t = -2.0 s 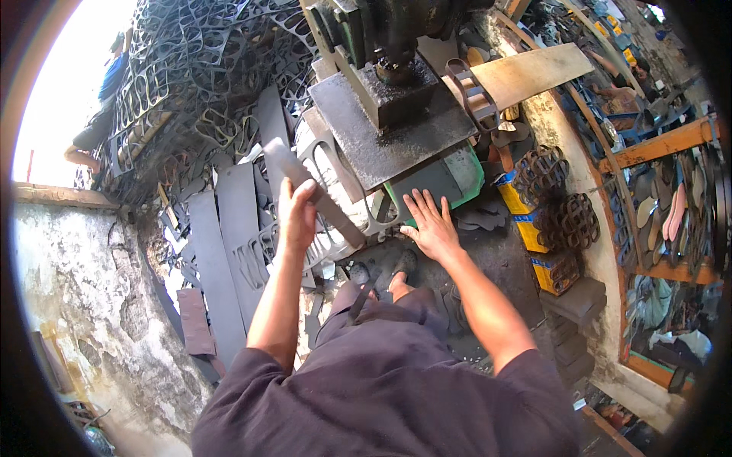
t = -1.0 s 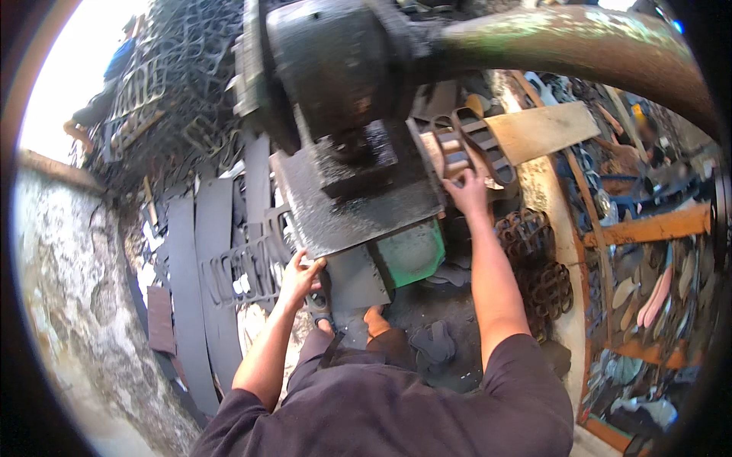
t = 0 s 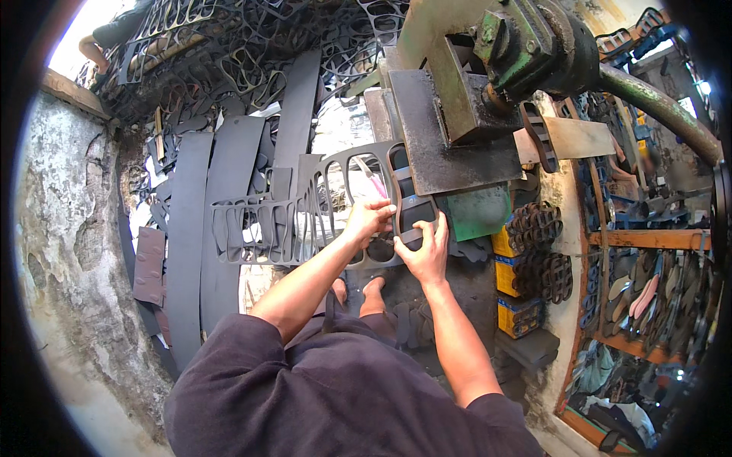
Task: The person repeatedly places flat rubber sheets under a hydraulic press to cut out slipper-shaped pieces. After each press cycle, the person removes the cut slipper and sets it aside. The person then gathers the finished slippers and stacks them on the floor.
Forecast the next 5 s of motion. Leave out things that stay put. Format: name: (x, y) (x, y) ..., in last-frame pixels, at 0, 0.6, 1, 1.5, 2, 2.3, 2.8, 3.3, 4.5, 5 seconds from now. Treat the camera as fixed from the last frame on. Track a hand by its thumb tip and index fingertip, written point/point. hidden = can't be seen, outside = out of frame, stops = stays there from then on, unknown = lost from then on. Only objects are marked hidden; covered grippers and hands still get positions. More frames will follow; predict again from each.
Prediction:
sole-shaped steel cutting die: (413, 197) (433, 208) (455, 191) hidden hidden hidden (422, 201) (351, 248) (190, 332) (334, 199)
long perforated rubber sheet: (315, 215) (339, 190) (350, 150) (402, 160) (402, 160) (402, 160) (361, 193) (327, 264) hidden hidden
long metal press lever: (669, 112) (669, 112) (669, 112) (669, 112) (622, 158) (565, 167) (608, 143) (668, 106) hidden hidden
left hand: (394, 209)/(390, 204) (404, 191)/(400, 182) (353, 162)/(353, 154) (529, 82)/(527, 54) (626, 285)/(637, 276) (520, 282)/(541, 268) (403, 222)/(384, 205) (361, 238)/(330, 216) (170, 344)/(178, 334) (323, 186)/(311, 197)
right hand: (398, 240)/(418, 224) (436, 248)/(451, 228) (455, 208)/(470, 191) (534, 185)/(542, 181) (619, 264)/(629, 277) (539, 275)/(559, 279) unknown

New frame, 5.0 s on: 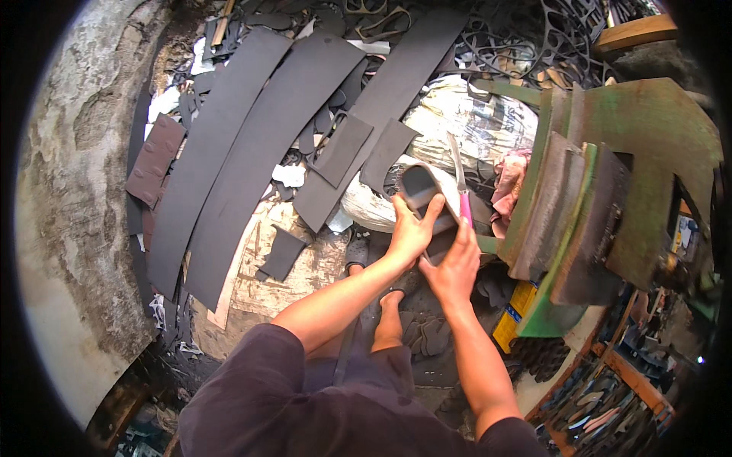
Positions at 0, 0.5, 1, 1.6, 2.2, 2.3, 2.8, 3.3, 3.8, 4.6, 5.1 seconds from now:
sole-shaped steel cutting die: (430, 211) (439, 268) (453, 261) (449, 233) (430, 254) (437, 265) (610, 375) (587, 373) (546, 338) (527, 316) (521, 319)
narrow dark rubber offcut: (388, 154) (391, 143) (393, 169) (397, 184) stops
dark rubber piece with a curved edge: (281, 254) (281, 254) (281, 254) (278, 254) (299, 234) (320, 233) (563, 423) (558, 351) (538, 324) (556, 355) (548, 357)
left hand: (432, 196)/(401, 190) (389, 176)/(375, 148) (393, 194)/(383, 180) (304, 231)/(287, 238) (281, 223)/(279, 226) (279, 219)/(283, 223) (510, 391)/(538, 398) (487, 358)/(509, 358) (487, 327)/(479, 312) (552, 287)/(539, 271) (554, 287)/(543, 265)
right hand: (424, 261)/(466, 223) (419, 298)/(457, 274) (434, 294)/(466, 265) (430, 269)/(459, 236) (417, 295)/(446, 256) (425, 314)/(457, 269) (560, 433)/(608, 392) (562, 408)/(585, 386) (525, 370)/(554, 350) (491, 344)/(537, 345) (474, 354)/(513, 354)

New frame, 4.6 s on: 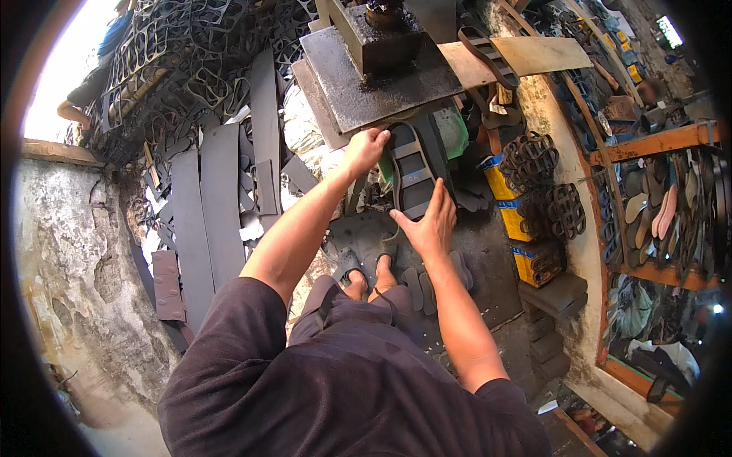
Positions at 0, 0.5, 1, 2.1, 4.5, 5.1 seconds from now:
sole-shaped steel cutting die: (411, 171) (414, 180) (417, 180) (411, 143) (372, 164) (207, 240)
dark rubber piece with a curved edge: (428, 166) (430, 177) (432, 179) (430, 138) (399, 149) (285, 202)
left hand: (392, 133)/(385, 136) (391, 131)/(384, 129) (395, 132)/(385, 129) (348, 184)/(327, 165) (378, 139)/(332, 151) (188, 252)/(201, 228)
right hand: (398, 216)/(444, 183) (408, 240)/(443, 212) (411, 239)/(443, 215) (413, 186)/(436, 162) unknown

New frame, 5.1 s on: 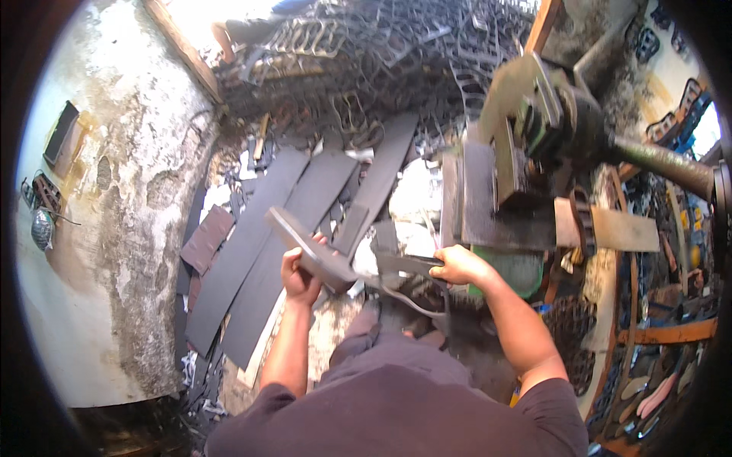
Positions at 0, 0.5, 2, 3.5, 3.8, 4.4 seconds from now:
sole-shaped steel cutting die: (583, 223) (583, 223) (583, 223) hidden hidden (544, 343)
sole-shaped steel cutting die: (311, 248) (379, 251) (461, 261) hidden hidden hidden
rectangular rubber piece with a cutout: (351, 227) (351, 227) (351, 227) (351, 227) (347, 223) (428, 242)
single dark rubber sole: hidden (378, 242) (459, 402) hidden hidden hidden
left hand: (291, 246)/(310, 235) (389, 271)/(372, 218) (490, 293)/(505, 249) (363, 261)/(350, 260) (354, 241)/(336, 242) (400, 285)/(405, 282)
right hand: (432, 273)/(435, 260) (372, 241)/(385, 211) (444, 387)/(442, 394) (619, 287)/(625, 294) (551, 386)/(558, 384) (535, 348)/(535, 349)

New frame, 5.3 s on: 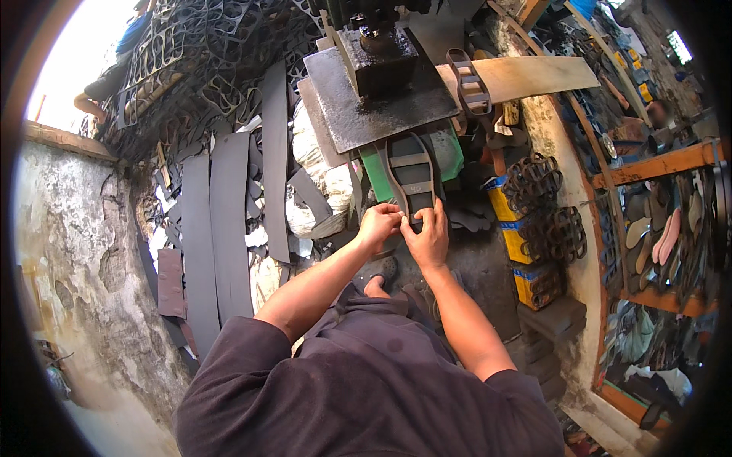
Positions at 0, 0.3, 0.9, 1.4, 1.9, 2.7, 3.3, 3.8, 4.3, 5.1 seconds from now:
sole-shaped steel cutting die: (412, 178) (412, 180) (415, 187) (413, 188) (404, 156) hidden hidden hidden (344, 196) (187, 251)
long metal press lever: hidden hidden hidden hidden hidden hidden (473, 78) (475, 18) hidden hidden
rectangular rubber piece with a cutout: (417, 174) (414, 189) (416, 200) (415, 200) (410, 168) hidden hidden hidden (363, 195) hidden
left hand: (402, 211)/(400, 210) (397, 174)/(378, 162) (394, 170)/(385, 159) (394, 173)/(386, 160) (331, 199)/(321, 188) outside (488, 199)/(504, 187) (380, 177)/(366, 154) (370, 186)/(327, 182) (224, 256)/(206, 240)
right hand: (406, 220)/(421, 215) (407, 221)/(422, 216) (416, 243)/(442, 219) (417, 245)/(438, 222) (417, 196)/(430, 172) (592, 28)/(624, 33) (472, 190)/(504, 189) unknown

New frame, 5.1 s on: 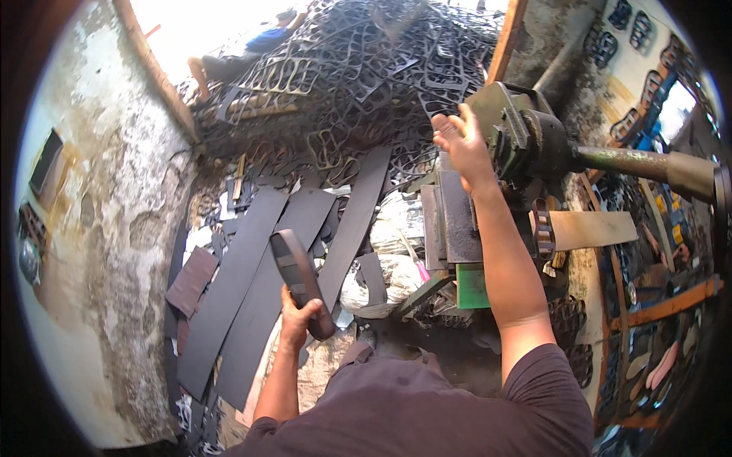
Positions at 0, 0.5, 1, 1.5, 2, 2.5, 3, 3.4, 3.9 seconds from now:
sole-shaped steel cutting die: (302, 283) (490, 277) (587, 295) (546, 217) (556, 209) hidden hidden hidden hidden
single dark rubber sole: (296, 280) (492, 275) (571, 383) (517, 353) hidden hidden hidden hidden hidden
bunch of dark rubber soles: (451, 407) (451, 407) (451, 407) (451, 407) (451, 407) (451, 407) (437, 406) (436, 417) (445, 411)
left hand: (320, 302)/(300, 278) (496, 317)/(499, 255) (586, 313)/(595, 265) (563, 217)/(544, 186) (576, 213)/(569, 184) (497, 394)/(515, 383) (435, 408)/(456, 415) (443, 418)/(465, 413) (447, 409)/(458, 398)
right hand: (431, 130)/(452, 114) (513, 273)/(526, 267) (579, 407)/(574, 410) (495, 368)/(488, 371) (431, 440)/(423, 442) (398, 418)/(392, 417) (413, 402)/(405, 403) (420, 435)/(413, 442) (441, 412)/(434, 424)

